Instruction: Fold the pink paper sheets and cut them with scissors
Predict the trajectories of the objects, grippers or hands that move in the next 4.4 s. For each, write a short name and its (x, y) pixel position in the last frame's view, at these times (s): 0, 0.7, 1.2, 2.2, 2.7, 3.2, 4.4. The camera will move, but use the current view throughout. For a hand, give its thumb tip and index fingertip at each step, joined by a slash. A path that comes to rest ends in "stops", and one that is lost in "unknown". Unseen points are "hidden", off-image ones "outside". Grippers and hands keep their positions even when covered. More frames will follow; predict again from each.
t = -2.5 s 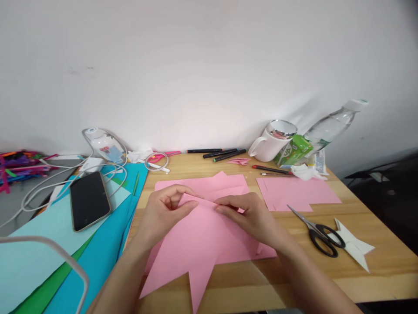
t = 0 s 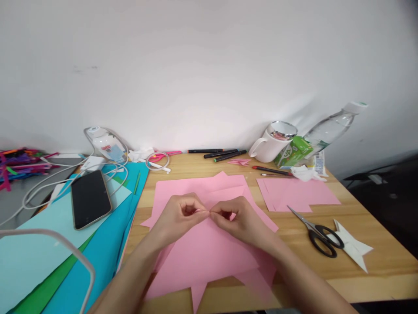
folded pink paper sheet: (202, 249) (191, 228) (193, 228) (201, 226) (201, 228) stops
folded pink paper sheet: (220, 183) (220, 183) (220, 183) (220, 183) (220, 183) (220, 183) (186, 130)
folded pink paper sheet: (198, 295) (198, 295) (198, 295) (198, 295) (198, 295) hidden (160, 313)
left hand: (212, 213)/(207, 220) (184, 190)/(178, 196) (187, 191)/(180, 197) (180, 197)/(174, 199) (178, 207)/(175, 206) (174, 198)/(178, 196) (167, 177)/(166, 168)
right hand: (214, 216)/(216, 229) (227, 209)/(227, 218) (225, 203)/(223, 211) (246, 192)/(251, 199) (242, 193)/(237, 193) (232, 206)/(233, 200) (237, 219)/(223, 207)

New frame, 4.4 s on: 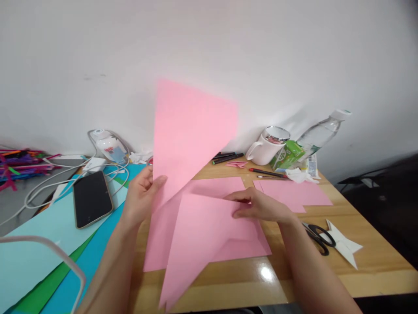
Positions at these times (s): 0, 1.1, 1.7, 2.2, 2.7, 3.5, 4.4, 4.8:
folded pink paper sheet: (201, 227) (176, 280) stops
folded pink paper sheet: (187, 133) (200, 190) (197, 200) (194, 208) (196, 211) (199, 238) stops
folded pink paper sheet: (162, 301) (167, 264) (167, 264) (167, 264) hidden hidden hidden hidden
left hand: (168, 177)/(167, 168) (182, 182)/(159, 157) (177, 183)/(175, 174) (176, 181)/(176, 179) (190, 193)/(181, 172) (212, 209)/(195, 205) (213, 205)/(208, 212) (213, 207)/(203, 215)
right hand: (234, 218)/(221, 206) (238, 178)/(238, 172) (236, 185)/(238, 177) (241, 183)/(242, 183) (231, 188)/(234, 170) (222, 194)/(225, 195) (229, 188)/(224, 185) (230, 189)/(229, 191)

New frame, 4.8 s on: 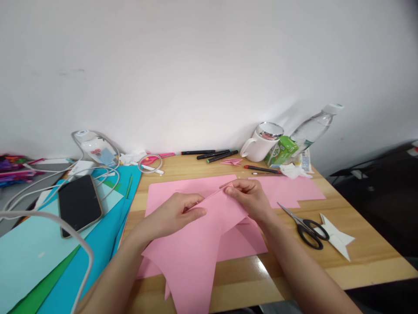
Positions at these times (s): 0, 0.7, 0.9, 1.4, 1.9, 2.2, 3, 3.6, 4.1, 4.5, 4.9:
left hand: (206, 210)/(196, 218) (207, 211)/(195, 219) (207, 211)/(194, 220) (207, 206)/(191, 215) (208, 209)/(191, 216) (206, 208)/(189, 217) (206, 210)/(182, 216) (206, 211)/(182, 216) (206, 213)/(184, 222) (206, 212)/(183, 215) (208, 215)/(185, 219)
right hand: (224, 189)/(223, 192) (228, 189)/(224, 187) (228, 188)/(224, 189) (224, 186)/(228, 195) (222, 191)/(220, 192) (223, 191)/(221, 192) (222, 191)/(222, 192) (223, 191)/(223, 192) (225, 192)/(223, 190) (222, 198)/(225, 192) (216, 204)/(220, 189)

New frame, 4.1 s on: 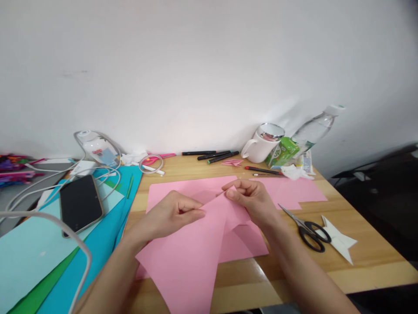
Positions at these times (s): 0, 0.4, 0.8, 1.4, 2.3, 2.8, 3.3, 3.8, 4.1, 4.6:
folded pink paper sheet: (189, 246) (190, 247) (191, 249) (191, 247) (200, 227) (198, 234) stops
left hand: (206, 213)/(185, 223) (206, 213)/(183, 215) (208, 216)/(186, 220) (205, 212)/(184, 215) (192, 205)/(178, 212) (197, 208)/(187, 216) (203, 208)/(199, 212) (202, 204)/(204, 205) (201, 202)/(202, 208) (202, 202)/(203, 210)
right hand: (226, 193)/(224, 191) (222, 199)/(226, 192) (216, 204)/(221, 190) (237, 179)/(237, 175) (232, 188)/(234, 188) (215, 203)/(209, 201) (218, 202)/(213, 205) (218, 201)/(215, 203) (218, 202)/(214, 205) (218, 201)/(217, 207)

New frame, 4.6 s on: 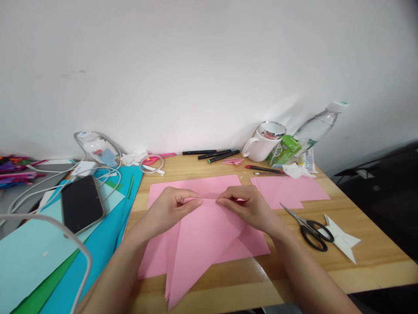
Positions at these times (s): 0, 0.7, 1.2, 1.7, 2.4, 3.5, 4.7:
folded pink paper sheet: (200, 232) (200, 232) (200, 234) (198, 237) (204, 244) (191, 229) (196, 166)
left hand: (203, 202)/(204, 209) (205, 203)/(207, 205) (206, 205)/(210, 207) (208, 206)/(205, 216) (201, 208)/(203, 213) (191, 193)/(181, 204) (168, 197)/(171, 208)
right hand: (219, 200)/(217, 207) (218, 201)/(219, 209) (216, 202)/(216, 209) (214, 206)/(214, 212) (216, 206)/(220, 217) (226, 201)/(228, 209) (255, 172)/(246, 170)

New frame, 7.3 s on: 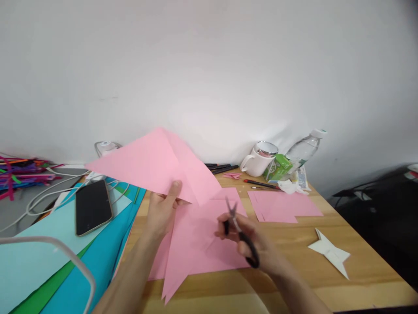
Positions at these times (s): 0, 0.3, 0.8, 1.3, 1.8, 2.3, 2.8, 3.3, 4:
folded pink paper sheet: (163, 166) (153, 170) (169, 168) (171, 175) (168, 177) stops
black-handled scissors: (238, 230) (201, 228) (206, 222) stops
left hand: (181, 181)/(182, 177) (171, 182)/(169, 178) (190, 184)/(187, 200) (190, 189)/(193, 204) (189, 190)/(191, 207) (189, 190)/(189, 209) (190, 190)/(187, 211) (189, 191)/(191, 204) (191, 191)/(190, 205)
right hand: (240, 250)/(222, 221) (191, 248)/(187, 227) (196, 236)/(193, 219) (194, 240)/(191, 222) (195, 235)/(191, 222) (196, 234)/(192, 221) (195, 236)/(192, 223) stops

